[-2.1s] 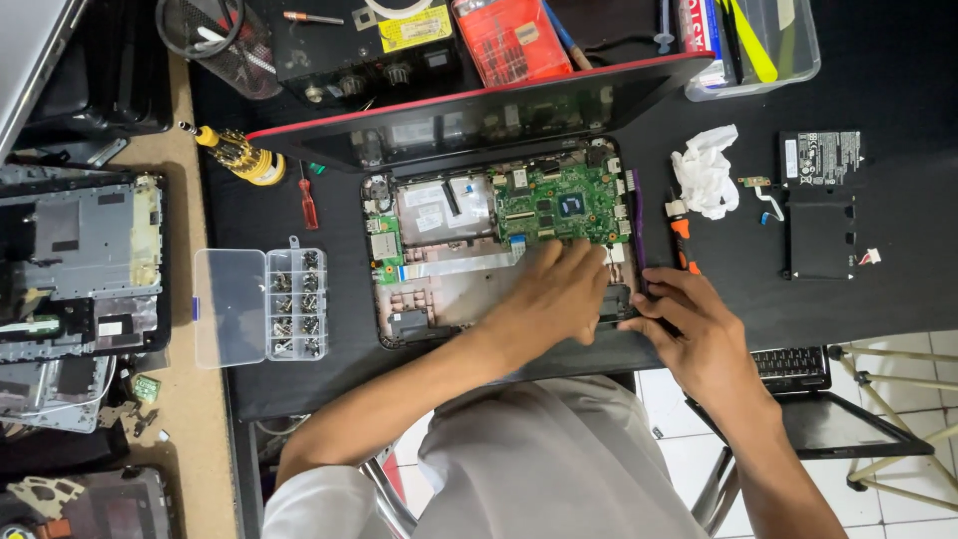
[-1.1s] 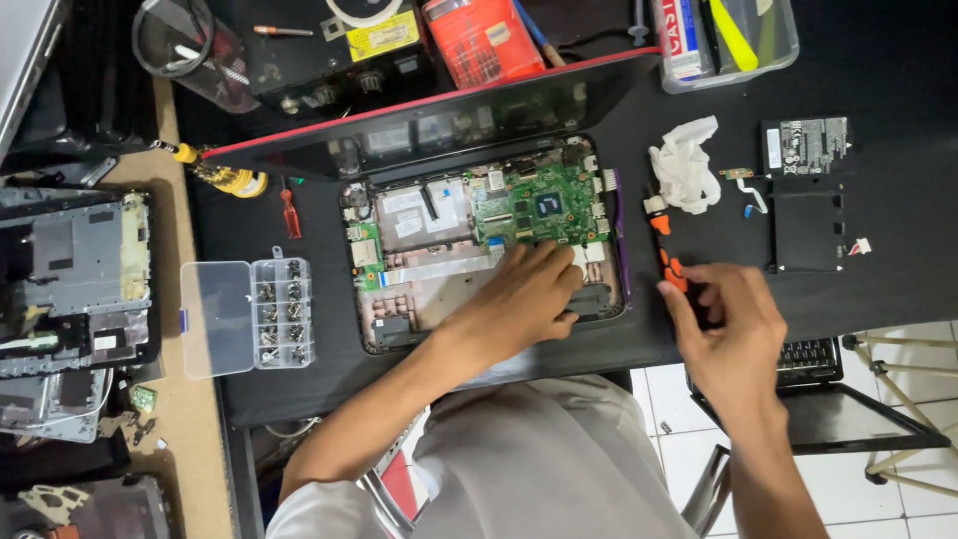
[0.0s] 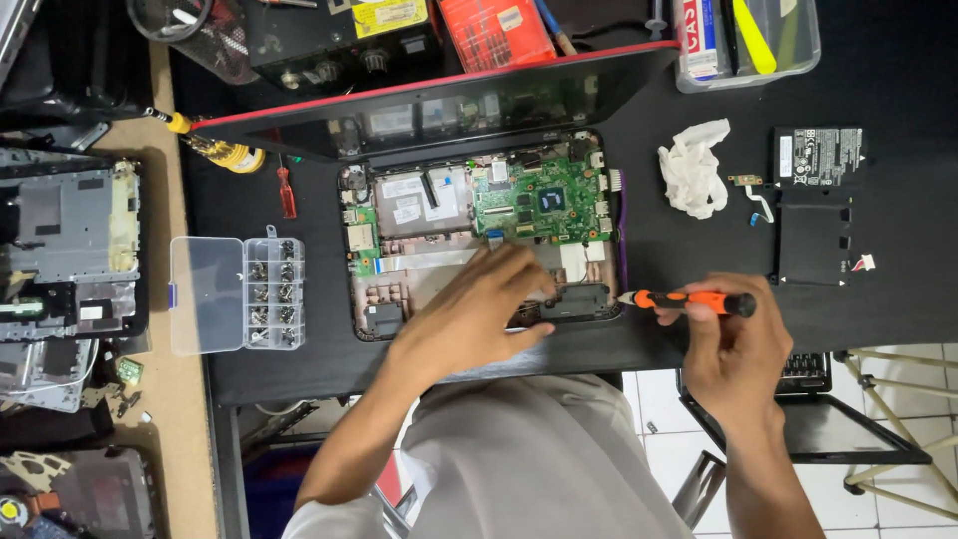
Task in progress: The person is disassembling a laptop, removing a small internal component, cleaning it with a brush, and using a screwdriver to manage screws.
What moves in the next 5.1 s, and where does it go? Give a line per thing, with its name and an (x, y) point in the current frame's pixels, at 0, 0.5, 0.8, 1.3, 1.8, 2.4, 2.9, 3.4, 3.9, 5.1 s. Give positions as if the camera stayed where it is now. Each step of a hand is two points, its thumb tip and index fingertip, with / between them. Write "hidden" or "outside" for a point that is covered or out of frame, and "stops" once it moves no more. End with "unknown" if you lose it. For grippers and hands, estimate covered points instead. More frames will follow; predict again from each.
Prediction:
orange and black screwdriver: (686, 301) (684, 291) (664, 298) (669, 266) (666, 277) (674, 314) (676, 309) (680, 261) (685, 282) (586, 300)
left hand: (550, 332)/(545, 298) (554, 320)/(539, 315) (534, 302)/(534, 316) (515, 316)/(548, 311) (554, 317)/(561, 275) (556, 311)/(564, 284) (564, 315)/(570, 286) (562, 315)/(571, 283) (564, 315)/(570, 285) (568, 309)/(567, 284)
right hand: (702, 302)/(692, 294) (694, 275)/(693, 286) (667, 294)/(670, 294) (672, 239)/(670, 267) (689, 250)/(672, 280) (691, 304)/(689, 308) (669, 306)/(666, 304) (695, 245)/(671, 255) (694, 275)/(677, 273) (584, 296)/(602, 288)

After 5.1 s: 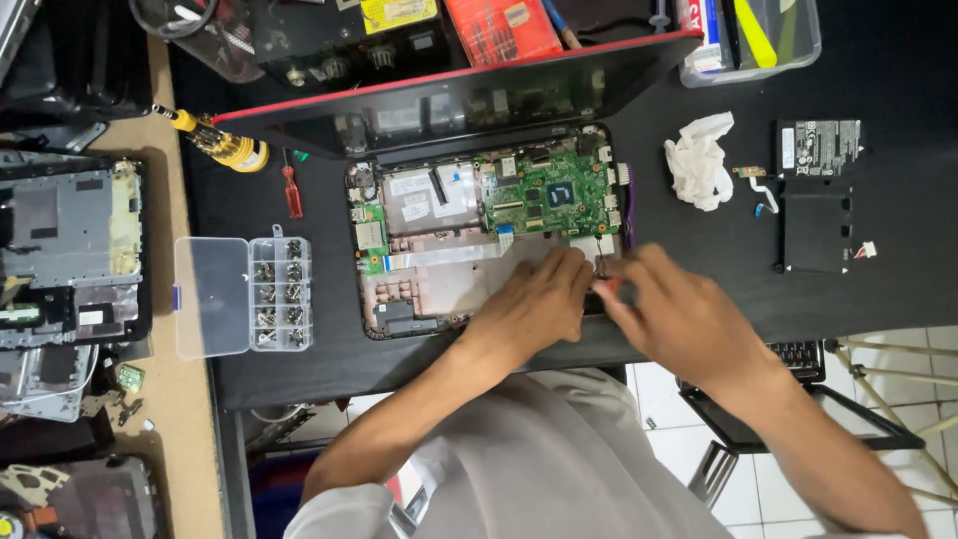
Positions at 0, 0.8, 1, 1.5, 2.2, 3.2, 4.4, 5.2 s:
orange and black screwdriver: (614, 286) (679, 228) (674, 245) stops
left hand: (579, 302)/(577, 277) (572, 320)/(562, 303) (567, 327)/(565, 278) (401, 342)/(396, 317) (462, 315)/(458, 322) (466, 316)/(460, 318) (453, 332)/(445, 331) (390, 349)/(378, 309)
right hand: (599, 287)/(617, 279) (654, 229)/(688, 237) (659, 225)/(690, 216) (556, 317)/(542, 290) (518, 307)/(524, 304) (503, 310)/(513, 312) (497, 309)/(498, 314) (489, 315)/(491, 309)

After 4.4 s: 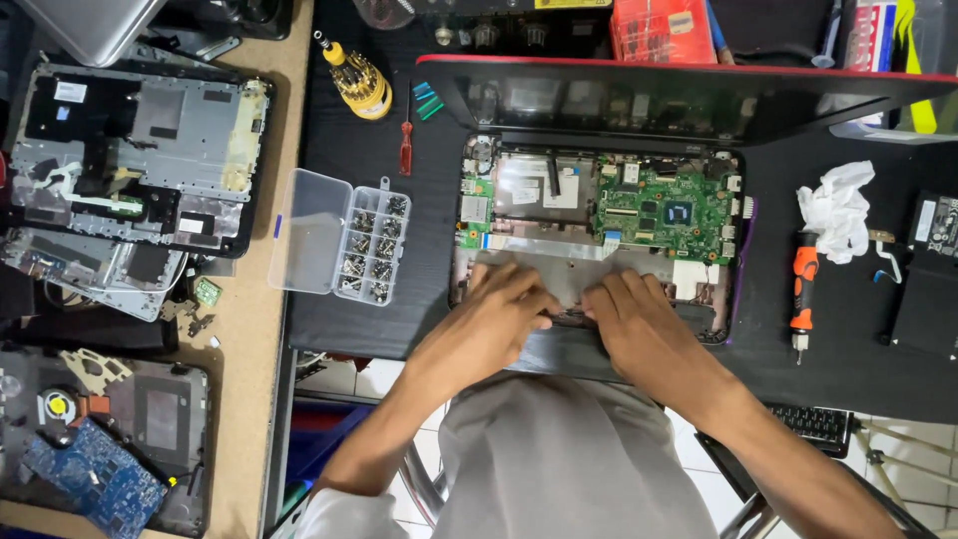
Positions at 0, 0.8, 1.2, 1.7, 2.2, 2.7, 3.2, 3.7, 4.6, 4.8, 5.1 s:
left hand: (550, 323)/(543, 320) (479, 324)/(476, 283) (474, 326)/(466, 285) (434, 308)/(431, 271) (446, 309)/(443, 308) (445, 307)/(451, 292) (428, 295)/(430, 276) (458, 302)/(454, 301) (469, 297)/(464, 326) (471, 291)/(460, 332) (469, 288)/(463, 331)
right hand: (599, 310)/(597, 315) (587, 314)/(592, 309) (587, 316)/(593, 311) (570, 312)/(579, 303) (472, 320)/(472, 279) (474, 314)/(468, 278) (476, 312)/(477, 276) (485, 325)/(476, 274) (534, 329)/(534, 310) (526, 325)/(526, 310) (514, 327)/(524, 308)

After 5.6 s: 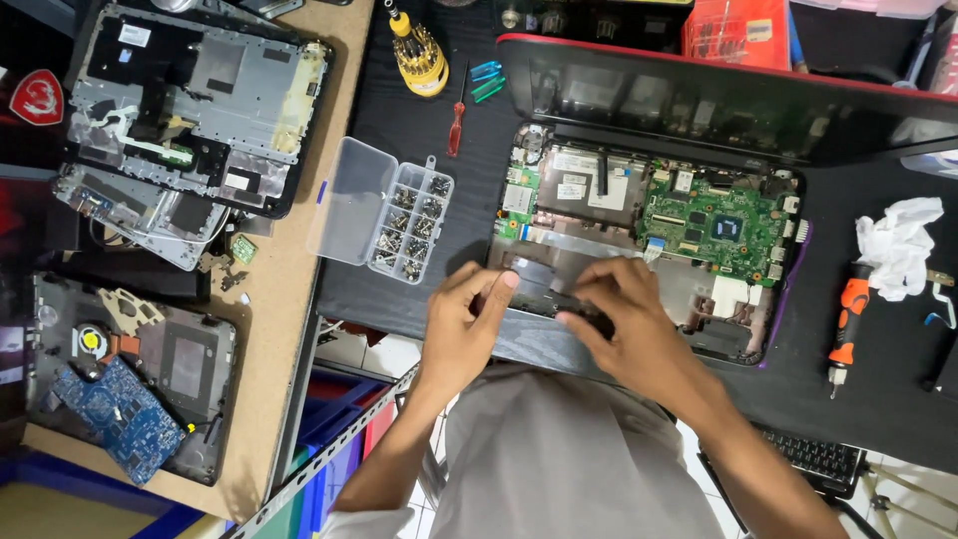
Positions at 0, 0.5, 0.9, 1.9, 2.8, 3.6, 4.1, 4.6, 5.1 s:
black speaker module with white label: (533, 279) (566, 255) (616, 251) (574, 259) (572, 263) (577, 249) (596, 271) (690, 309) (732, 327)
black speaker module with wire: (721, 337) (721, 337) (729, 340) (748, 347) (793, 371) (688, 291) (644, 291) (726, 333) (758, 335)
left hand: (510, 277)/(513, 301) (550, 258)/(557, 256) (611, 261)/(612, 254) (575, 258)/(582, 260) (574, 266)/(578, 268) (578, 258)/(564, 241) (624, 291)/(641, 255) (737, 333)/(752, 308) (773, 355)/(803, 270)
right hand: (565, 312)/(578, 311) (593, 297)/(588, 297) (648, 316)/(644, 319) (731, 362)/(740, 324) (783, 374)/(789, 331) (694, 319)/(711, 279) (646, 309)/(660, 272) (726, 346)/(779, 316) (772, 361)/(796, 317)

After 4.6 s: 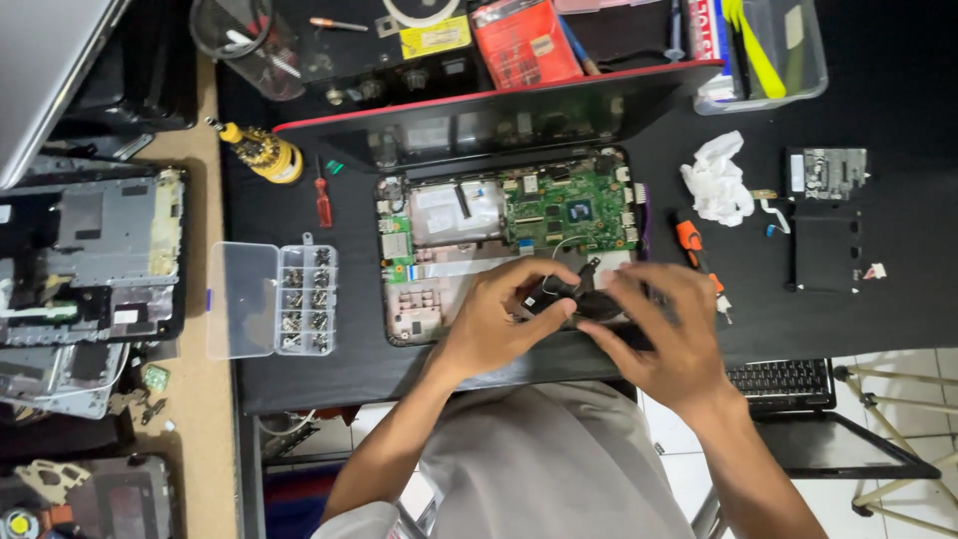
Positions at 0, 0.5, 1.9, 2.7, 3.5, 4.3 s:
purple toothbrush: (647, 232) (647, 232) (647, 232) (647, 232) (642, 241) (636, 276)
black speaker module with white label: (543, 296) (590, 298) (466, 251) (453, 255) stops
black speaker module with wire: (599, 304) (640, 294) (660, 237) (547, 302) (537, 281) (529, 288)
left hand: (574, 305)/(576, 280) (616, 312)/(611, 233) (478, 262)/(473, 236) (530, 292)/(538, 277) (522, 285)/(530, 260) (514, 288)/(516, 240)
right hand: (585, 317)/(606, 278) (636, 316)/(641, 271) (666, 243)/(675, 224) (558, 314)/(551, 304) (651, 269)/(657, 264) (653, 302)/(657, 290)

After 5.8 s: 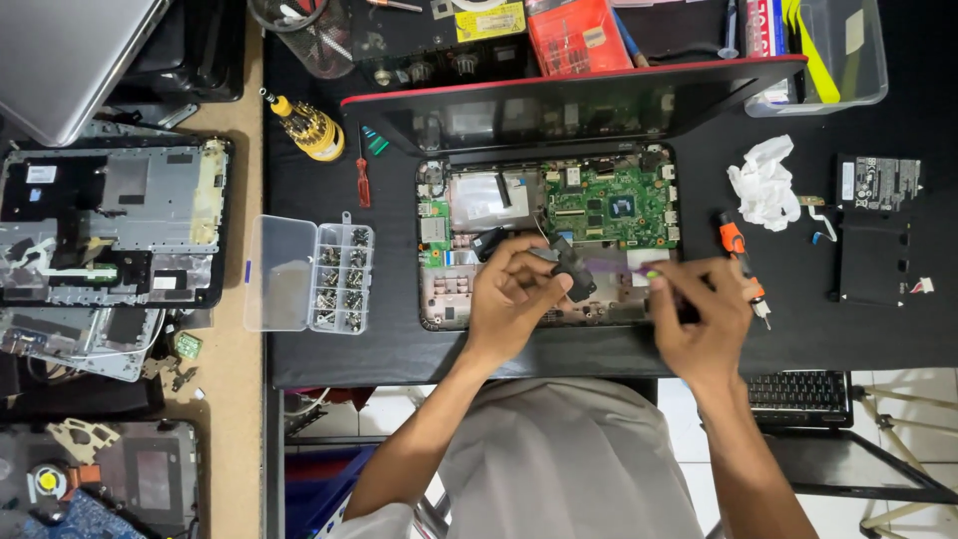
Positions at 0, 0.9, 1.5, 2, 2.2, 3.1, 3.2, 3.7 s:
purple toothbrush: (636, 268) (622, 268) (623, 280) (637, 264) (645, 256) (627, 275) (616, 274) (643, 255)
right hand: (656, 279)/(651, 271) (647, 272)/(639, 258) (649, 273)/(640, 265) (652, 268)/(647, 260) (654, 264)/(647, 254) (648, 273)/(641, 263) (639, 271)/(631, 258) (663, 260)/(647, 261)

